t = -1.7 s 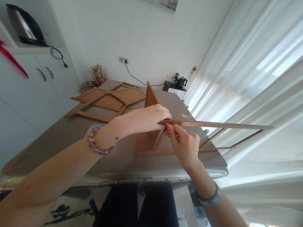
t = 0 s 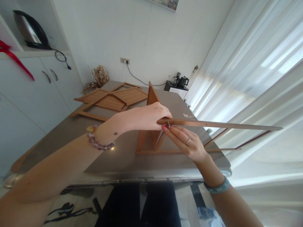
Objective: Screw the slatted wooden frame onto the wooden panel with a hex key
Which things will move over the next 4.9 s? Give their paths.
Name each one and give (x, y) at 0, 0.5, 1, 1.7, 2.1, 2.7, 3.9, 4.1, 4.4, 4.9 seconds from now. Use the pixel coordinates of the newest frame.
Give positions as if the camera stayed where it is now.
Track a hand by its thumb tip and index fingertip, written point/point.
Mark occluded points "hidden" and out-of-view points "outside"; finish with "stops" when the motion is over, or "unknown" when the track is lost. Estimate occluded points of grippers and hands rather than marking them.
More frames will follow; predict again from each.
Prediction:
small metal hex key: (168, 125) (161, 133) (159, 130) (171, 116) (176, 121) (172, 125) (171, 124) (172, 125) (171, 125) (168, 127)
slatted wooden frame: (206, 124) (207, 124) (207, 124) (206, 124) (212, 124) (211, 124) (224, 126) (223, 126) (207, 124) (208, 125)
left hand: (166, 125)/(167, 127) (160, 129)/(180, 102) (159, 127)/(180, 106) (164, 127)/(166, 126) (166, 125)/(172, 123) (165, 125)/(175, 122) (165, 125)/(176, 122) (165, 125)/(176, 121) stops
right hand: (173, 137)/(164, 130) (171, 132)/(163, 131) (167, 129)/(170, 135) (167, 116)/(174, 123) (176, 112)/(179, 125) (176, 118)/(177, 125) (174, 122)/(184, 125) (176, 122)/(186, 129) (172, 127)/(182, 133) (169, 128)/(165, 138)

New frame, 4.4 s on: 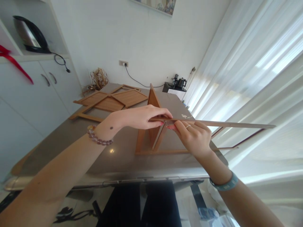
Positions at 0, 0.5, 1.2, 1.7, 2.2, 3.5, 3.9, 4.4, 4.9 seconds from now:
small metal hex key: (169, 125) (166, 127) (165, 124) (163, 126) (160, 124) (164, 124) (163, 125) (163, 123) (161, 127)
left hand: (163, 124)/(173, 121) (162, 124)/(172, 120) (163, 124)/(174, 121) (158, 127)/(173, 120) (162, 127)/(177, 102) (161, 126)/(176, 110) (162, 126)/(177, 112) stops
right hand: (170, 126)/(180, 132) (167, 128)/(163, 137) (171, 132)/(161, 129) (166, 131)/(168, 134) (166, 126)/(166, 131) (164, 125)/(167, 136) (165, 125)/(165, 126) (169, 134)/(161, 123) (161, 129)/(163, 127)

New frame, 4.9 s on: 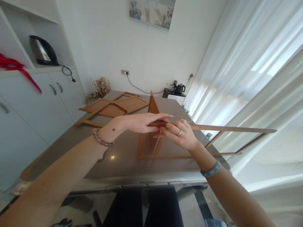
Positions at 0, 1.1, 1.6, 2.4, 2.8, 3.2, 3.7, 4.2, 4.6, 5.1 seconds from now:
small metal hex key: (161, 131) (167, 127) (165, 129) (165, 129) (163, 130) (158, 136) (163, 129) (167, 121) (167, 126) (165, 129)
slatted wooden frame: (200, 127) (202, 128) (200, 128) (200, 127) (199, 127) (200, 127) (200, 128) (200, 128) (207, 127) (199, 127)
left hand: (160, 130)/(175, 118) (161, 130)/(175, 114) (161, 130)/(174, 116) (161, 130)/(174, 121) (161, 129)/(174, 121) (160, 129)/(174, 121) (159, 130)/(175, 118) (161, 131)/(170, 122) (161, 130)/(173, 121) (161, 130)/(176, 119)
right hand: (161, 133)/(163, 131) (171, 128)/(169, 122) (166, 132)/(169, 129) (165, 136)/(160, 134) (176, 136)/(161, 134) (165, 134)/(163, 135) (160, 131)/(162, 136) (165, 124)/(165, 121) (167, 126)/(171, 121) (165, 130)/(166, 135)

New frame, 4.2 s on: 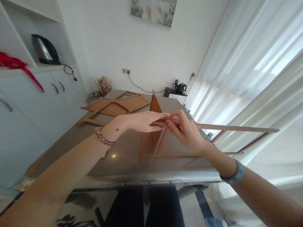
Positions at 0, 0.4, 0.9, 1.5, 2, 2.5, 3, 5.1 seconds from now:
small metal hex key: (170, 120) (170, 124) (167, 128) stops
slatted wooden frame: (203, 127) (210, 126) (202, 126) stops
wooden panel: (156, 107) (155, 107) (156, 107) (156, 103) (155, 99) (155, 102) stops
left hand: (163, 129)/(173, 121) (163, 129)/(176, 120) (163, 128)/(178, 118) unknown
right hand: (167, 123)/(168, 120) (169, 124)/(173, 120) (167, 129)/(168, 134) (168, 128)/(167, 132) stops

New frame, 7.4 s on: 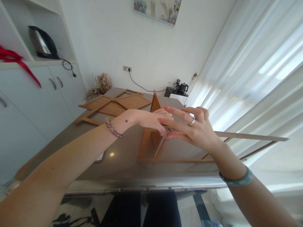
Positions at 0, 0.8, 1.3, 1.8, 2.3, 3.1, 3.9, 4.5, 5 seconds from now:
small metal hex key: (169, 130) (171, 135) (165, 136) (162, 141) (168, 127) (171, 133) (159, 139) (163, 139) (167, 127)
slatted wooden frame: hidden (208, 133) (207, 131) (208, 132) (207, 132) (225, 132) (203, 131) (213, 132) (212, 131)
right hand: (168, 134)/(162, 121) (172, 136)/(179, 146) (167, 135)/(162, 142) (168, 134)/(171, 134) (167, 131)/(176, 138) (173, 133)/(182, 132) (165, 133)/(170, 138) (173, 130)/(177, 136) (169, 130)/(176, 136)

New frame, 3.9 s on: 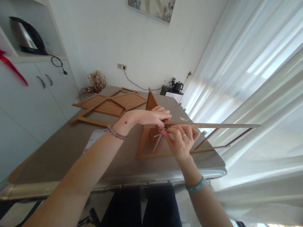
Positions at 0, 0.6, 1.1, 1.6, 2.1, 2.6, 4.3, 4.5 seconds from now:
small metal hex key: (159, 134) (162, 135) (166, 123) (173, 121) (169, 129) (163, 133) (169, 123) (169, 126)
slatted wooden frame: (199, 125) (207, 126) (207, 125) (202, 126) (212, 126) (200, 126) (206, 125) (214, 125)
right hand: (163, 129)/(168, 133) (171, 126)/(175, 131) (168, 126)/(174, 132) (169, 124)/(178, 108) (172, 127)/(178, 129) (167, 130)/(167, 138) (164, 126)/(171, 115) (166, 129)/(175, 121)

